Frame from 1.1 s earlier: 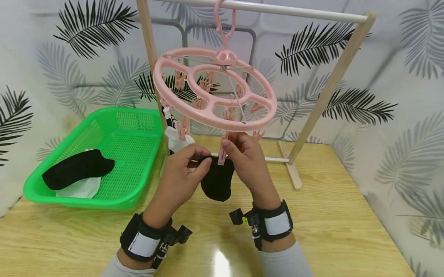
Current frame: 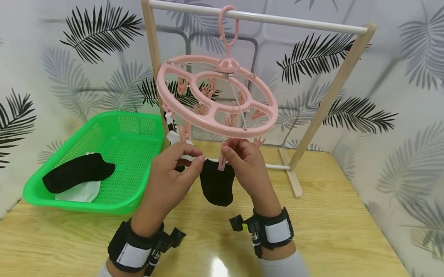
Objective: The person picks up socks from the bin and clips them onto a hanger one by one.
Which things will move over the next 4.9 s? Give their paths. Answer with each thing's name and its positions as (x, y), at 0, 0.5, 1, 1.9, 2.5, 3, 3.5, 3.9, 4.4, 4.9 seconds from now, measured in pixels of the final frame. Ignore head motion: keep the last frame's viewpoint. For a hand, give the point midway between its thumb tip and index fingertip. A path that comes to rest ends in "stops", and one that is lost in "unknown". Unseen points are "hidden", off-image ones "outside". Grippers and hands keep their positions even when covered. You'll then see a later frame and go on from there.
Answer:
pink round clip hanger: (219, 92) (220, 93) (221, 94) (224, 94) (227, 96) stops
black sock: (217, 182) (218, 187) (216, 187) (218, 182) (206, 177) (200, 175) stops
left hand: (206, 155) (229, 132) (220, 134) (214, 135) (208, 133) (204, 133) (200, 132) (201, 133) (201, 132) (197, 122)
right hand: (224, 148) (219, 146) (215, 149) (242, 148) (250, 147) (242, 150) (241, 151) (243, 151) (239, 149) (238, 151)

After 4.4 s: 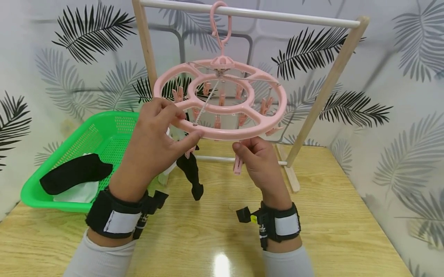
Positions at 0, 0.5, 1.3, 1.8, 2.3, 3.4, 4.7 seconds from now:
black sock: (76, 172) (76, 172) (76, 172) (76, 172) (86, 170) (110, 166) (142, 151)
left hand: (196, 131) (192, 121) (131, 125) unknown

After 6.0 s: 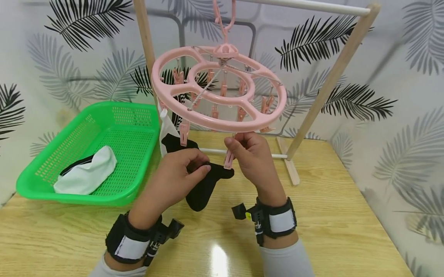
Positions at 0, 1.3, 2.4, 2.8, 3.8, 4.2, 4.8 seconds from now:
black sock: (205, 185) (212, 181) (210, 186) (209, 189) (211, 177) (200, 178) (195, 171)
left hand: (212, 165) (215, 159) (225, 145) (232, 136) (216, 133) (214, 130) (207, 125)
right hand: (228, 143) (223, 146) (218, 143) (217, 142) (209, 152) (242, 144) (246, 137)

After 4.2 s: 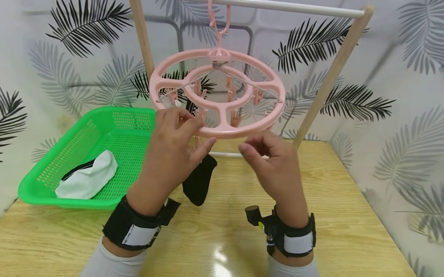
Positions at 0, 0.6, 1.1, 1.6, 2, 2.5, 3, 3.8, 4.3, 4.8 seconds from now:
black sock: (199, 180) (194, 173) (194, 173) (190, 172) (186, 169) (181, 169) (185, 166) stops
white sock: (89, 178) (89, 178) (89, 178) (89, 178) (89, 178) (89, 178) (89, 178) (89, 178) (89, 178) (100, 173)
left hand: (212, 132) (205, 127) (203, 127) (197, 125) (194, 125) (186, 123) (174, 117) (139, 118) (121, 154) unknown
right hand: (241, 145) (245, 139) (239, 141) (240, 141) (237, 142) (232, 144) stops

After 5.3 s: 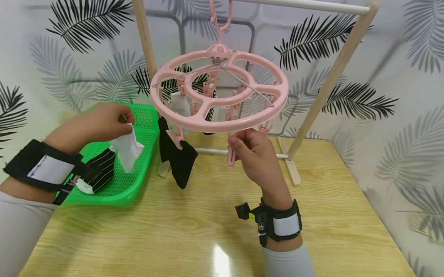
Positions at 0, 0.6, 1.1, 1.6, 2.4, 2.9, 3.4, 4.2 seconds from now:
white sock: hidden (153, 164) (191, 177) (212, 183) (212, 184) (218, 185) (217, 184) (215, 182)
left hand: (141, 128) (167, 139) (197, 154) (215, 162) (216, 160) (218, 159) (216, 160) (214, 156)
right hand: (230, 140) (230, 140) (229, 140) (224, 141) (223, 142) stops

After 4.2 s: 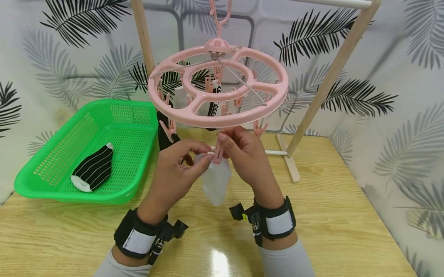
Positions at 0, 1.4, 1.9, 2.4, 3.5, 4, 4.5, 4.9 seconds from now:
black sock: (167, 140) hidden hidden hidden (175, 134) (173, 131) (170, 141) (166, 125)
white sock: (216, 179) (215, 182) (211, 173) (202, 173) (197, 180) (194, 172) (192, 175) (181, 171)
left hand: (213, 153) (220, 128) (213, 129) (206, 129) (198, 128) (196, 127) (194, 122) (189, 120)
right hand: (220, 138) (212, 137) (216, 138) (256, 129) (234, 133) (230, 143) (225, 144) (218, 141)

